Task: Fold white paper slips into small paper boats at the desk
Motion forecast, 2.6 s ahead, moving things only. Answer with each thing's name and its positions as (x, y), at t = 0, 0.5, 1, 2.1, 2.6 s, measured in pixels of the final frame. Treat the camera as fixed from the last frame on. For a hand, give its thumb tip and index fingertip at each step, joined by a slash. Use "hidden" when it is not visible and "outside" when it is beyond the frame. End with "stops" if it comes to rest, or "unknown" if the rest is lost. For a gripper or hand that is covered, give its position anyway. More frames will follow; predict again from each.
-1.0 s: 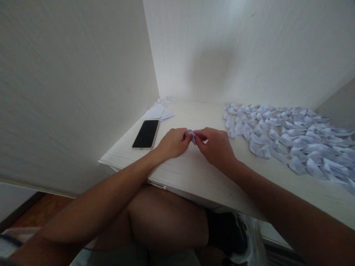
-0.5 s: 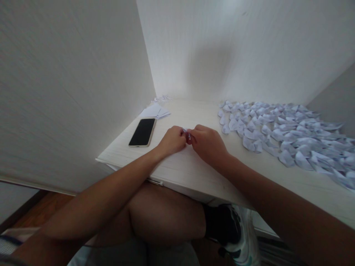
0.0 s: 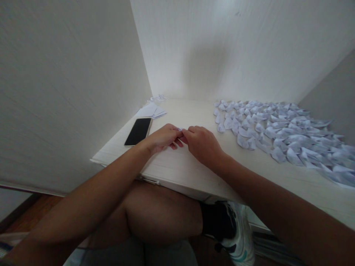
small white paper boat: (181, 132) (182, 130) (187, 132) (185, 137) (214, 141)
left hand: (183, 134)/(185, 140) (183, 129)/(183, 137) (185, 131)/(182, 139) (189, 142)/(191, 135) (191, 142)/(191, 133)
right hand: (188, 135)/(185, 138) (187, 132)/(182, 128) (190, 133)/(189, 132) (183, 143)/(192, 144) (215, 148)/(214, 150)

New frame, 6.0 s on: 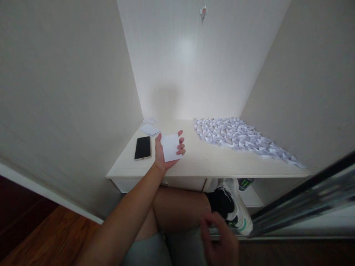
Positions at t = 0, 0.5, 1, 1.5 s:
flat white paper slip: (171, 147) (186, 154) (183, 154) (175, 151)
left hand: (162, 132)/(182, 132) (180, 140)/(193, 144) (173, 143)/(186, 144) (174, 141)/(179, 138)
right hand: (185, 218)/(182, 219) (131, 151)/(148, 139) (134, 148)/(147, 135) (175, 149)/(175, 147)

